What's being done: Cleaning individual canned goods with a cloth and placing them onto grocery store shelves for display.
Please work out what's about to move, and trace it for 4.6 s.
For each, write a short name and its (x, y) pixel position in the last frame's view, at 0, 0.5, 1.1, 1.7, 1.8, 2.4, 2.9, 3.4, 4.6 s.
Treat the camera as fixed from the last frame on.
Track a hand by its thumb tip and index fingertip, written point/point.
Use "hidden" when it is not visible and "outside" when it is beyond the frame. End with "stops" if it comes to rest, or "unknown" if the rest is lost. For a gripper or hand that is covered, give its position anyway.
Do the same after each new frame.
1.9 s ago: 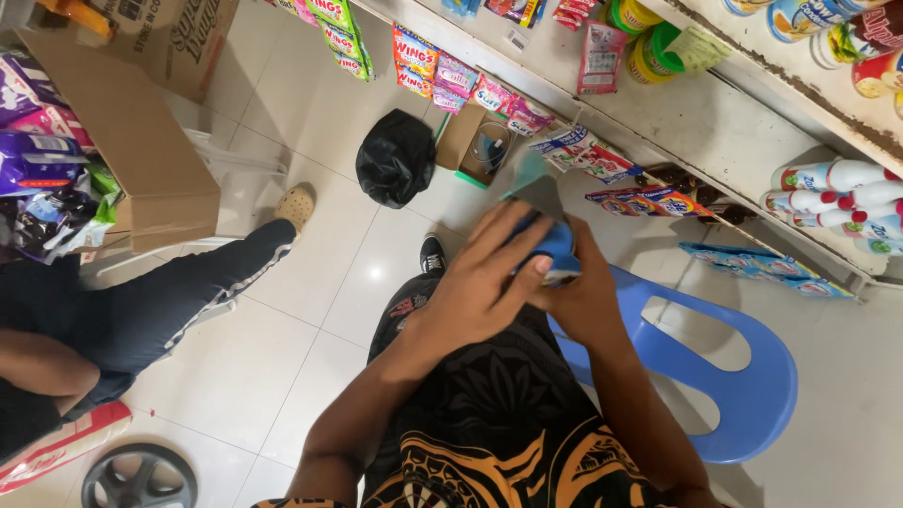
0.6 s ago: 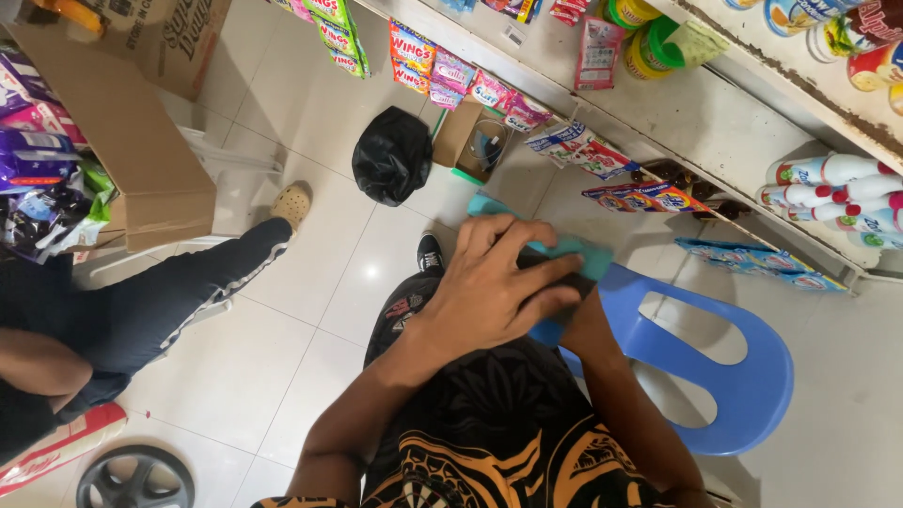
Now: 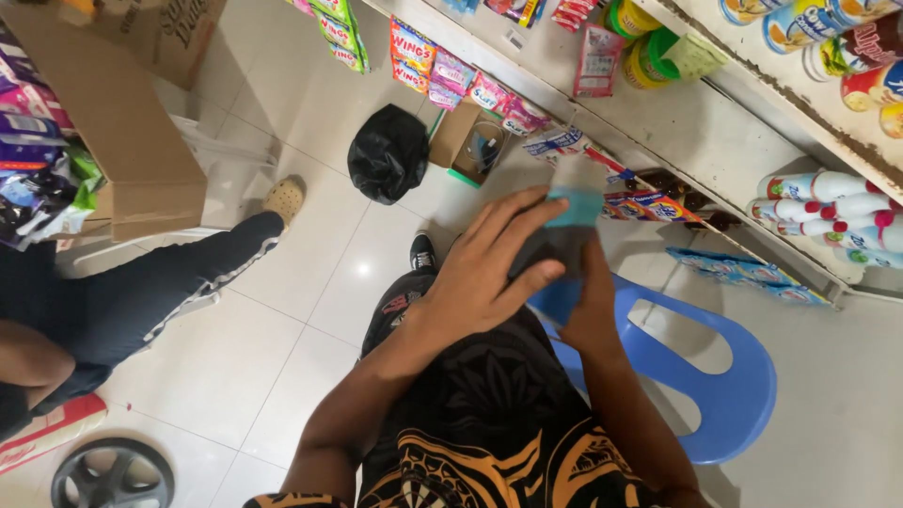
teal, grey and blue striped cloth: (564, 243) (601, 219) (627, 200) (657, 236) (660, 229) (622, 227) (620, 213) (635, 198) (574, 188)
small yellow pull-tab can: hidden hidden hidden (648, 279) (649, 277) (641, 252) (633, 228) (649, 191) (599, 204)
left hand: (562, 255)/(570, 225) (592, 238)/(599, 195) (648, 243)/(648, 192) (674, 255)/(658, 188) (686, 249)/(655, 179) (660, 271)/(634, 174) (619, 246)/(605, 138) (627, 220)/(616, 158) (537, 218)/(555, 160)
right hand: (524, 276)/(553, 229) (554, 265)/(587, 206) (567, 282)/(597, 229) (597, 300)/(626, 244) (598, 289)/(630, 235) (561, 268)/(591, 208) (582, 282)/(638, 183) (615, 241)/(672, 174) (552, 256)/(604, 186)

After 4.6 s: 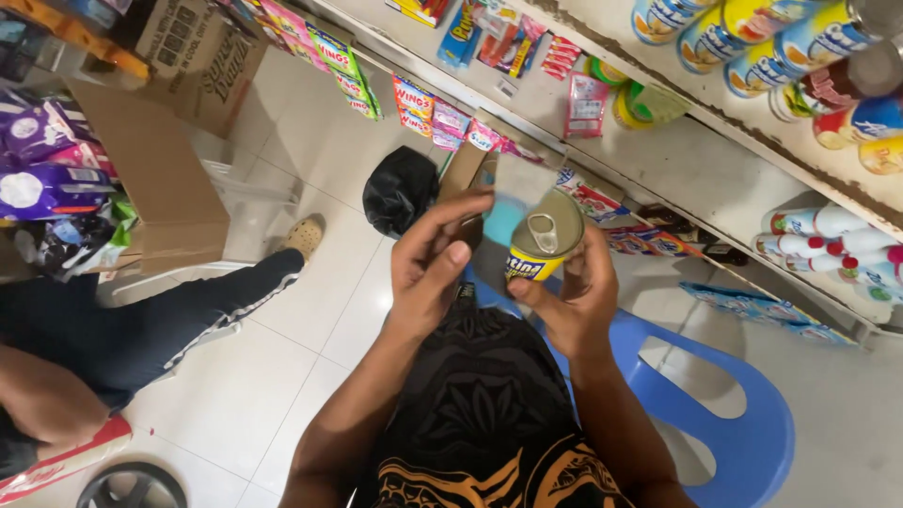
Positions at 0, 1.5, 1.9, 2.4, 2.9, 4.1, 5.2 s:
teal, grey and blue striped cloth: (502, 226) (473, 294) (486, 280) (458, 339) (580, 285) (760, 286) (719, 320)
small yellow pull-tab can: (543, 240) (506, 256) (493, 243) (449, 289) (578, 217) (698, 267) (735, 229)
left hand: (467, 252)/(488, 200) (532, 335)/(530, 197) (547, 264)/(478, 196) (510, 317)/(410, 244) (631, 272)/(579, 189) (813, 320)/(791, 210) (730, 262)/(695, 181)
right hand: (498, 288)/(549, 223) (498, 324)/(522, 246) (512, 266)/(517, 212) (475, 330)/(470, 270) (609, 272)/(608, 197) (655, 296)/(699, 240) (704, 277)/(784, 233)

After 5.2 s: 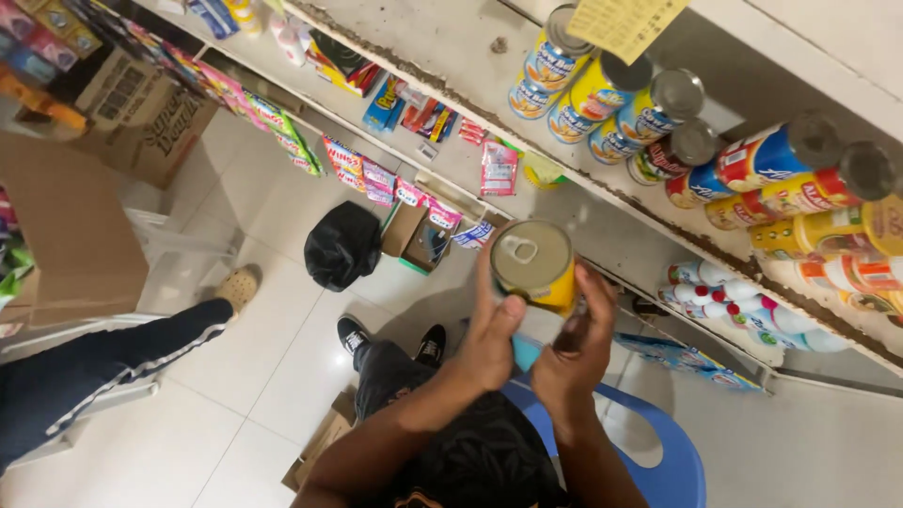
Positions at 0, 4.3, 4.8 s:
small yellow pull-tab can: (535, 265) outside hidden
right hand: (524, 310)/(576, 268) outside (562, 439)/(590, 488)

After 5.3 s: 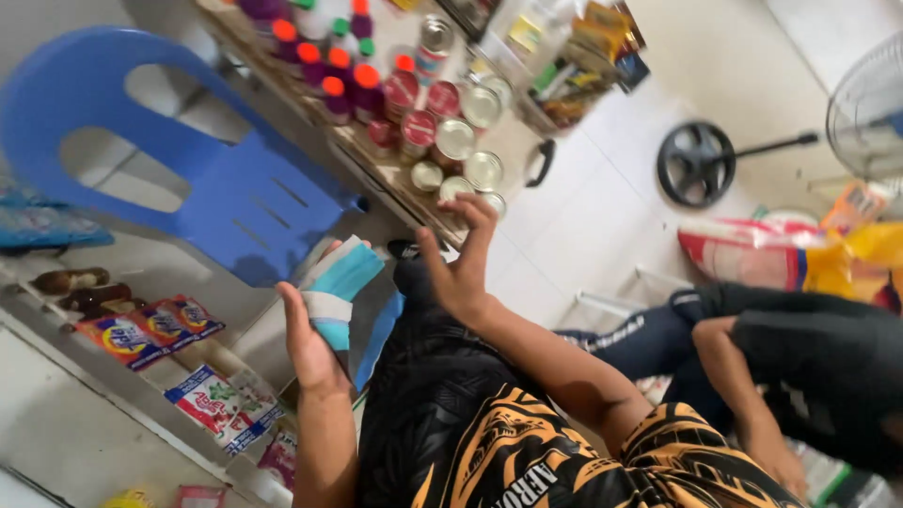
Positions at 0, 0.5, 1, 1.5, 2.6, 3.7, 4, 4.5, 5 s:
teal, grey and blue striped cloth: (343, 294) (388, 258) (402, 228) (430, 142) (570, 143) (593, 254) (570, 291) (402, 477) outside
wide yellow-labelled pull-tab can: (494, 93) (494, 93) (516, 101) (571, 107) (578, 199) (584, 210) (543, 224) (444, 301) (357, 363)
left hand: (282, 285)/(339, 246) (333, 236)/(377, 214) (353, 212)/(381, 198) (375, 133)/(421, 104) (540, 233)/(557, 161) (596, 260)/(570, 155) (561, 296)/(521, 167) (380, 487)/(334, 323) outside/(204, 431)
right hand: (417, 226)/(445, 201) (534, 109)/(542, 65) (523, 108)/(540, 59) (596, 112)/(667, 17) (622, 250)/(727, 115) (636, 267)/(710, 134) (574, 295)/(650, 170) (437, 426)/(457, 276) outside/(291, 376)

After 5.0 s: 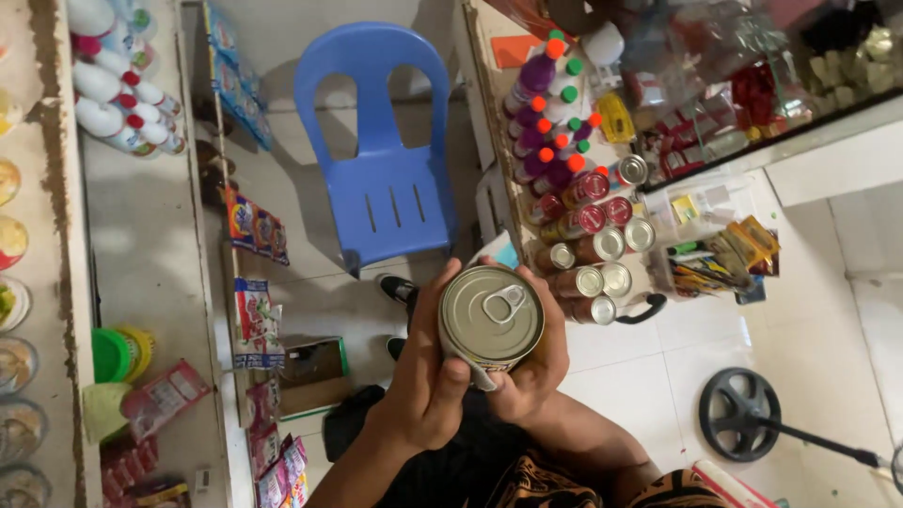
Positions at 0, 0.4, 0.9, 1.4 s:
teal, grey and blue striped cloth: (477, 370) (419, 258) (396, 98) outside
wide yellow-labelled pull-tab can: (491, 317) (441, 189) (431, 82) (388, 18)
left hand: (460, 362)/(452, 268) (396, 265)/(382, 185) (377, 66)/(377, 12) outside
right hand: (487, 367)/(524, 271) (437, 236)/(472, 144) (429, 126)/(460, 47) (387, 58)/outside

